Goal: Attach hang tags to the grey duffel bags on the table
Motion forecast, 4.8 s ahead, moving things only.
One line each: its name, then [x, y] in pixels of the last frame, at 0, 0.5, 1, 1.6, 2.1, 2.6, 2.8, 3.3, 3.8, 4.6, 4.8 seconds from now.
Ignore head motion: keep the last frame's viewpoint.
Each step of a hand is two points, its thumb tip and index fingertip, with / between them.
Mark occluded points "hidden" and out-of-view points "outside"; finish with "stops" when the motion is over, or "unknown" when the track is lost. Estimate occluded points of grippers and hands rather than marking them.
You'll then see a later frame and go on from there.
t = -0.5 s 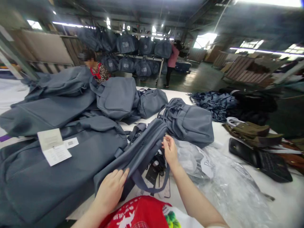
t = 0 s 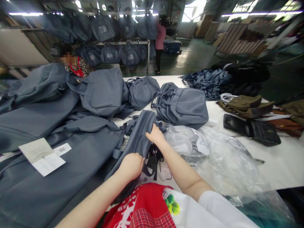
small grey duffel bag: [134, 149] [139, 146] [136, 147] [127, 152] [125, 156] [123, 154] [122, 157] [124, 155] [125, 156] [127, 156] [122, 159]
folded grey shoulder strap: hidden hidden hidden hidden hidden hidden [164, 150] [120, 166] [104, 207] [101, 209] [100, 209]
left hand: [143, 155]/[140, 158] [147, 139]/[144, 138] [140, 140]/[139, 139] [104, 180]/[103, 179] [102, 192]/[101, 186] [116, 179]/[104, 168] [108, 189]/[107, 183] [111, 201]/[114, 190] [104, 216]/[107, 210] [104, 212]/[103, 214] [103, 214]/[103, 214]
right hand: [147, 132]/[154, 124] [152, 134]/[155, 127] [149, 134]/[152, 127] [143, 134]/[147, 125] [143, 130]/[146, 125] [152, 145]/[152, 145] [158, 144]/[159, 146] [117, 162]/[112, 155] [109, 190]/[106, 199] unknown

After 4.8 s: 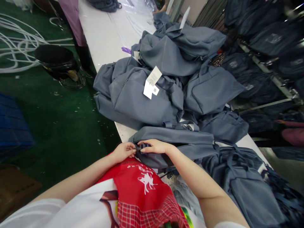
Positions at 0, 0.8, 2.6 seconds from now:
small grey duffel bag: [172, 144] [169, 142] [192, 148]
left hand: [137, 151]/[135, 149] [130, 141]/[127, 142] [182, 179]/[182, 176]
right hand: [143, 150]/[138, 144] [146, 144]/[146, 144] [193, 207]/[192, 201]

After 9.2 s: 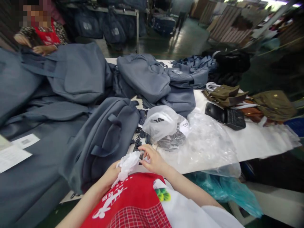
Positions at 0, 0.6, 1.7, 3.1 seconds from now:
small grey duffel bag: [102, 142] [102, 142] [107, 147] [116, 141]
crumpled white tissue: [127, 165] [100, 190] [79, 143] [86, 147]
left hand: [128, 166]/[132, 164] [99, 199]/[106, 182] [76, 151]/[68, 143] [87, 151]/[87, 154]
right hand: [141, 163]/[137, 152] [133, 140]/[134, 139] [87, 145]/[91, 143] unknown

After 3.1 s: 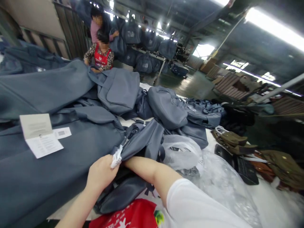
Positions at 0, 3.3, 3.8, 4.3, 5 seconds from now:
small grey duffel bag: [135, 158] hidden [129, 159] [130, 163] [128, 163]
crumpled white tissue: [116, 157] hidden [111, 195] [111, 208] [98, 205]

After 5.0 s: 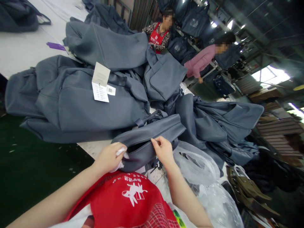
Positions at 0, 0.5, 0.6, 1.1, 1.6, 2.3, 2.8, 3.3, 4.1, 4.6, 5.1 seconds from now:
small grey duffel bag: [146, 142] [147, 139] [148, 139] [145, 132] stops
crumpled white tissue: [120, 157] [76, 159] [78, 160] [111, 184] [142, 174] [128, 168] [133, 168] [143, 166] [148, 170] [151, 159] [157, 167]
hang tag set with string: hidden hidden hidden hidden [154, 166] [151, 163] [151, 165] [147, 164] [157, 172] [161, 171] [170, 174]
left hand: [124, 150]/[126, 149] [78, 148]/[77, 149] [80, 150]/[79, 151] [114, 184]/[120, 178] [146, 175]/[143, 180] [138, 169]/[133, 164] [143, 169]/[138, 166] [150, 166]/[150, 165] [153, 173]/[151, 170] [157, 163]/[154, 163] [159, 169]/[159, 166]
right hand: [152, 140]/[152, 144] [108, 161]/[108, 162] [104, 162]/[103, 164] [141, 175]/[140, 175] [154, 185]/[152, 184] [151, 167]/[150, 162] [151, 163]/[148, 163] [144, 171]/[147, 167] [155, 174]/[155, 175] [164, 172]/[161, 173] [183, 164]/[178, 168]

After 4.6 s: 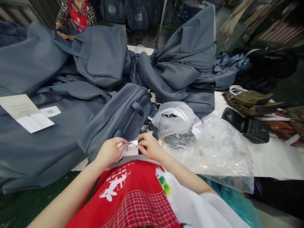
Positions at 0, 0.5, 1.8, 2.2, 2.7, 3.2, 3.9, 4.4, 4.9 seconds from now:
crumpled white tissue: [120, 145] [132, 146] [130, 139] [127, 139] [135, 142] [129, 140] [124, 135] [122, 132] [126, 147]
hang tag set with string: [132, 148] [136, 146] [136, 143] [133, 148] [143, 154] [132, 150] [129, 143] [127, 144] [123, 161]
left hand: [127, 144]/[128, 145] [134, 147]/[134, 144] [141, 143]/[137, 142] [136, 152]/[142, 123] [146, 155]/[147, 142] [134, 145]/[129, 146] [131, 134]/[131, 132] [127, 130]/[127, 132] [129, 149]/[132, 152]
right hand: [138, 147]/[138, 149] [143, 130]/[141, 136] [168, 122]/[171, 123] [168, 127]/[172, 126] [164, 126]/[168, 127] [134, 138]/[135, 140] [135, 140]/[134, 139] [132, 134]/[131, 140] [134, 141]/[137, 144]

